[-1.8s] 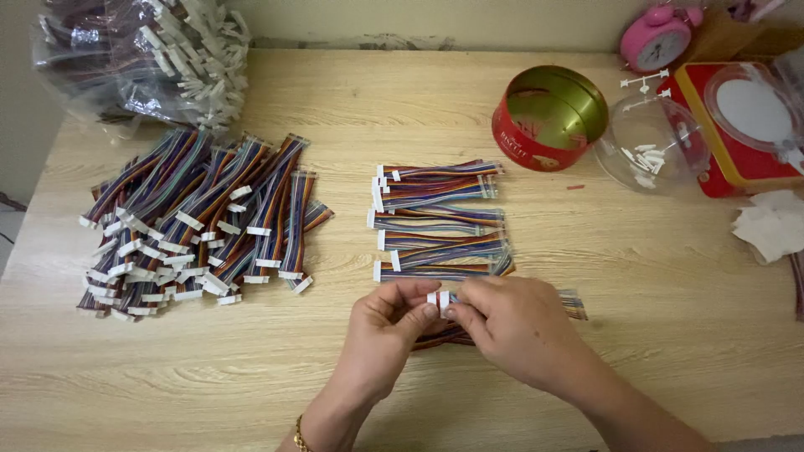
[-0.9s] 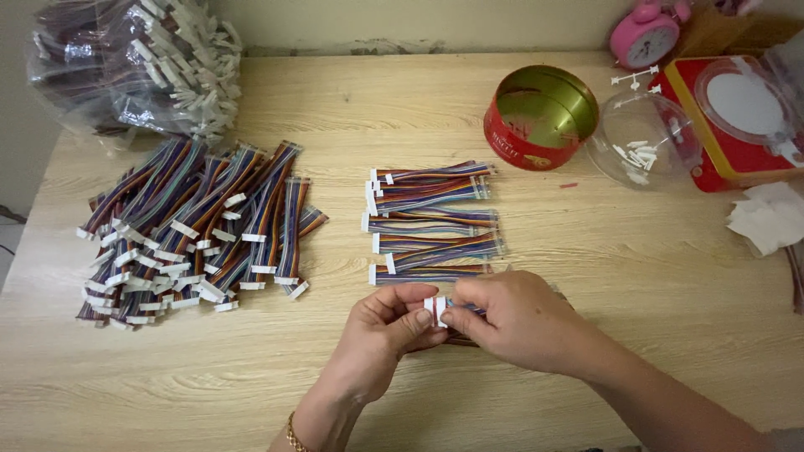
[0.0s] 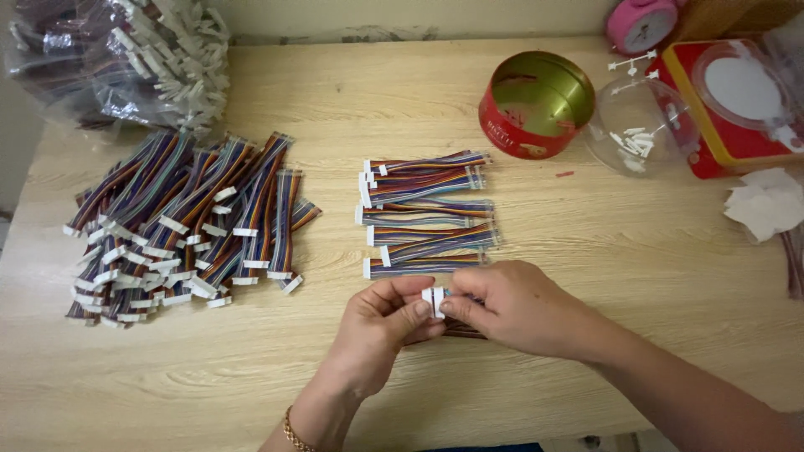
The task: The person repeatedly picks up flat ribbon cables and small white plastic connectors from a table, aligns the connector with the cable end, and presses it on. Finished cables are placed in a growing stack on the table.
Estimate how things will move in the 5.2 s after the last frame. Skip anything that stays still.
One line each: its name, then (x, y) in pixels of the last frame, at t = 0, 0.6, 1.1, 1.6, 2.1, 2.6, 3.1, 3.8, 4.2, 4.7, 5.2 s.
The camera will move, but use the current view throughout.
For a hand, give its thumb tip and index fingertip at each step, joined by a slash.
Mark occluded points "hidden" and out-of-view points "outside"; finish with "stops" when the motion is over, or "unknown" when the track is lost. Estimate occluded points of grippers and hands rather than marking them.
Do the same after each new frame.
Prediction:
rainbow ribbon cable with white connector: (490, 301) (452, 309) (448, 305) (446, 306) (444, 308) (441, 311) (441, 311) (441, 311) (441, 311) hidden hidden
rainbow ribbon cable with white connector: (500, 301) (505, 285) (523, 269) (486, 279) (475, 296) (462, 337) (445, 360) stops
rainbow ribbon cable with white connector: (438, 246) (438, 246) (438, 246) (438, 246) (438, 246) (438, 246) (438, 246) (428, 239) (445, 241) (462, 256) (490, 283)
small red plastic strip: (564, 175) (564, 175) (564, 175) (564, 175) (564, 175) (562, 174) (560, 174) (498, 221) (445, 262) (430, 275) hidden
left hand: (422, 303)/(430, 286) (396, 314)/(400, 294) (389, 310)/(387, 297) (442, 294)/(446, 283) (406, 308)/(404, 300) (401, 360)/(395, 341) (364, 277)/(358, 265) (393, 245)/(382, 237) (380, 241)/(388, 238) (400, 268)/(402, 249) (416, 284)/(396, 254)
right hand: (446, 308)/(470, 308) (463, 315)/(455, 289) (479, 282)/(481, 277) (454, 308)/(458, 310) (435, 312)/(445, 314) (564, 173)/(564, 162) (564, 171)/(568, 170) (511, 237)/(497, 224) (461, 273)/(437, 256) (428, 302)/(430, 260) (429, 305)/(416, 272)

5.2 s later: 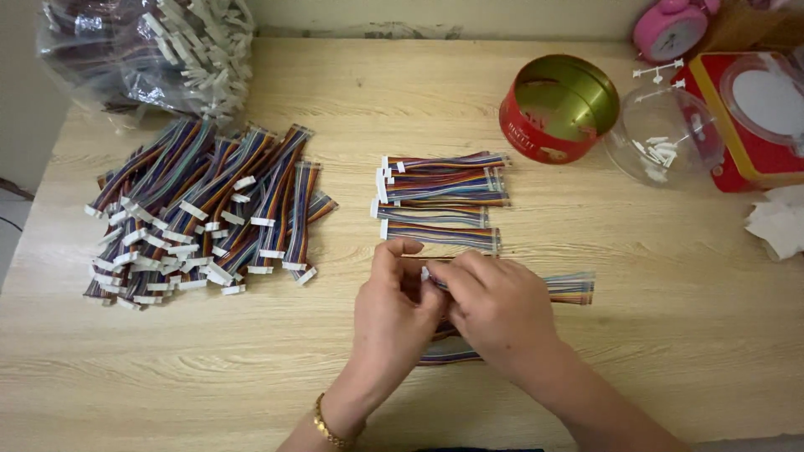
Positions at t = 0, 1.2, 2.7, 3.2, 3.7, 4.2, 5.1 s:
rainbow ribbon cable with white connector: (457, 301) (457, 301) (457, 301) (457, 301) (457, 301) (457, 301) (478, 284)
rainbow ribbon cable with white connector: (509, 282) (498, 282) (505, 292) (503, 290) (502, 285) (412, 223) (461, 248)
left hand: (434, 279)/(415, 248) (433, 274)/(415, 250) (439, 277)/(416, 253) (434, 283)/(409, 254) (429, 271)/(411, 256) (351, 265)/(347, 240) (387, 282)/(390, 261)
right hand: (447, 301)/(436, 267) (448, 291)/(437, 261) (453, 297)/(441, 269) (443, 298)/(435, 273) (446, 296)/(433, 267) (439, 282)/(436, 258) (419, 296)/(436, 287)

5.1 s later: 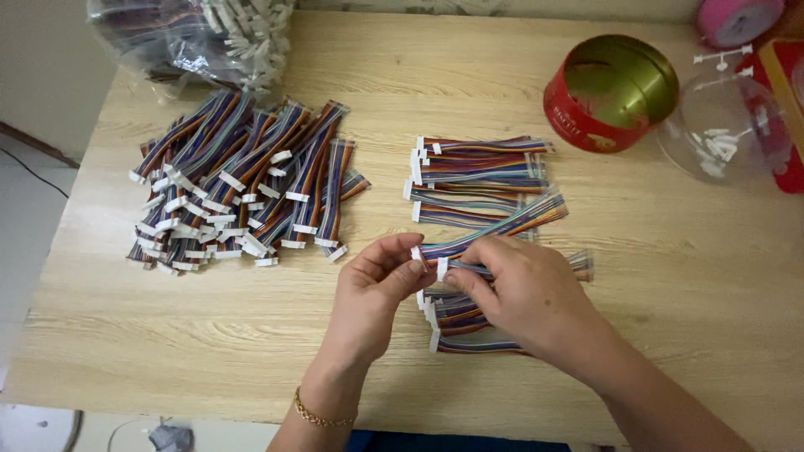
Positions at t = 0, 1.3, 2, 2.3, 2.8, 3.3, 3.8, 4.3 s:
rainbow ribbon cable with white connector: (515, 269) (663, 228) (620, 247) stops
rainbow ribbon cable with white connector: (492, 234) (486, 317) stops
rainbow ribbon cable with white connector: hidden (474, 247) (471, 229) (465, 233) (468, 230) (485, 237) (480, 237) (523, 259)
bunch of small red plastic strips: hidden hidden hidden hidden (638, 92) (634, 193) stops
small red plastic strip: hidden hidden hidden hidden hidden (623, 285) (616, 278) (598, 263)
left hand: (416, 262)/(420, 241) (398, 267)/(391, 239) (392, 256)/(395, 250) (393, 264)/(395, 259) (392, 266)/(395, 259) (397, 264)/(404, 258) (394, 269)/(400, 260) (414, 261)/(421, 247)
right hand: (451, 278)/(468, 270) (627, 214)/(639, 209) (594, 109)/(588, 83) (564, 124)/(560, 97) (626, 107)/(625, 101) (662, 188)/(654, 186) (615, 281)/(626, 280) (604, 286)/(603, 269)

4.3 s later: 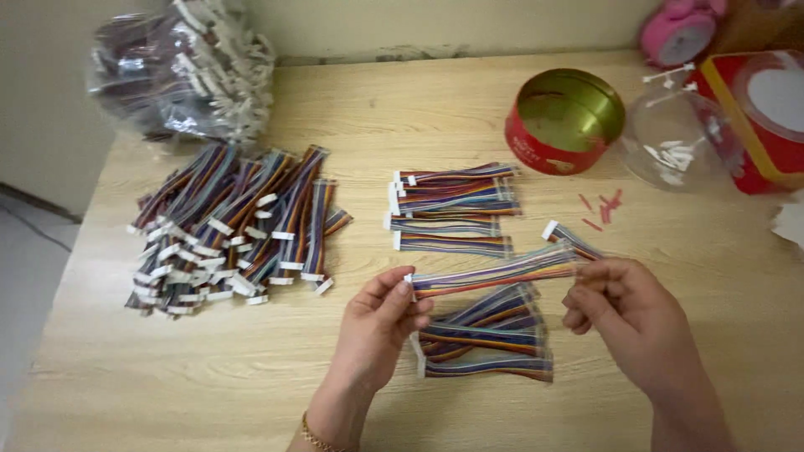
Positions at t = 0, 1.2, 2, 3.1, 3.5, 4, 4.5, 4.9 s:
rainbow ribbon cable with white connector: (492, 274) (504, 285) (512, 298) (519, 295) (520, 298) (510, 301) stops
small red plastic strip: (575, 272) hidden (440, 305) hidden hidden hidden hidden hidden
left hand: (402, 284)/(409, 271) (435, 297)/(428, 276) (427, 295)/(426, 280) (440, 304)/(430, 270) (439, 310)/(425, 266) (440, 303)/(417, 272) (435, 303)/(414, 275) (442, 304)/(419, 277)
right hand: (582, 294)/(580, 278) (440, 310)/(426, 266) (446, 324)/(439, 287) (452, 318)/(449, 294) (452, 322)/(450, 299) (450, 318)/(443, 296) (445, 319)/(440, 295) (452, 322)/(444, 295)

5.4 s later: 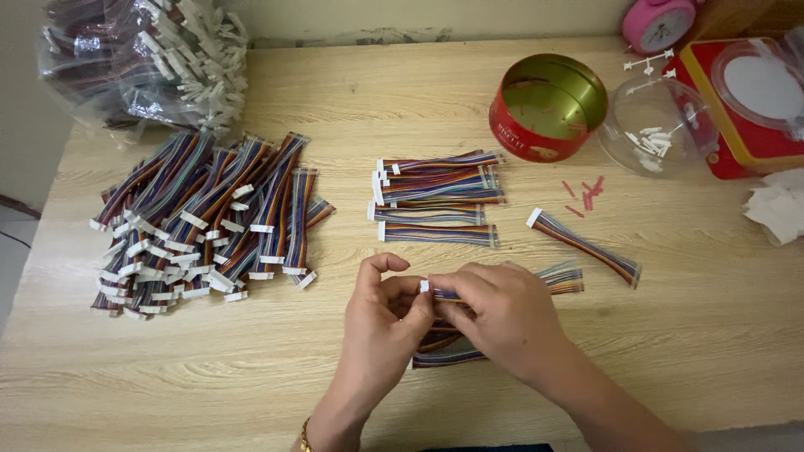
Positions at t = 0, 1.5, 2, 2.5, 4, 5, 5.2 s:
rainbow ribbon cable with white connector: (584, 245) (584, 245) (582, 250) (513, 293) (619, 267) (602, 304) (602, 304)
rainbow ribbon cable with white connector: (502, 285) (472, 284) (455, 241) (489, 259) (454, 315) stops
rainbow ribbon cable with white connector: (436, 234) (436, 234) (436, 234) (436, 234) (434, 230) (438, 239) (443, 248)
small red plastic strip: (574, 211) (574, 211) (574, 211) (574, 211) (574, 211) (534, 228) (505, 238)
left hand: (427, 292)/(406, 266) (409, 285)/(398, 265) (378, 271)/(381, 252) (406, 277)/(409, 259) (384, 244)/(383, 223) (385, 260)/(391, 256) (386, 259)/(392, 255)
right hand: (441, 310)/(434, 284) (456, 298)/(459, 268) (538, 238)/(549, 231) (456, 306)/(472, 302) (564, 258)/(573, 253) (541, 227)/(538, 235) (513, 248)/(501, 225)

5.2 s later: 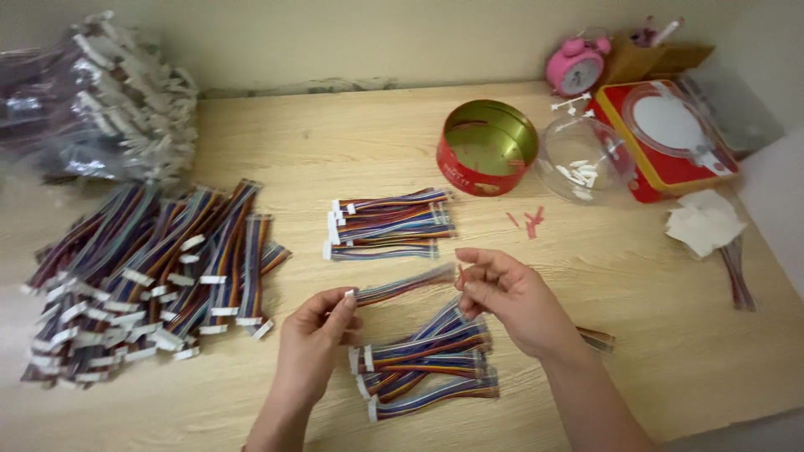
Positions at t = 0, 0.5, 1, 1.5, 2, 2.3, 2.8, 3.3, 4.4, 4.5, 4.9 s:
rainbow ribbon cable with white connector: (404, 285) (428, 292) (455, 313) (455, 317) stops
small red plastic strip: (461, 272) (389, 317) hidden hidden hidden hidden hidden hidden hidden hidden hidden
left hand: (349, 301)/(355, 295) (353, 302)/(364, 300) (378, 326)/(387, 317) (387, 321)/(379, 308) (381, 324)/(366, 292) (384, 321)/(364, 299) (386, 319)/(361, 302) (382, 322)/(359, 304) (381, 324)/(377, 300) (384, 325)/(376, 300) (389, 329)/(385, 309)
right hand: (470, 281)/(457, 260) (395, 334)/(389, 290) (391, 346)/(379, 316) (399, 345)/(384, 315) (396, 347)/(383, 310) (394, 350)/(381, 316) (398, 335)/(381, 308) (395, 344)/(383, 313) (395, 346)/(382, 309) (392, 349)/(382, 314) (392, 353)/(388, 315)

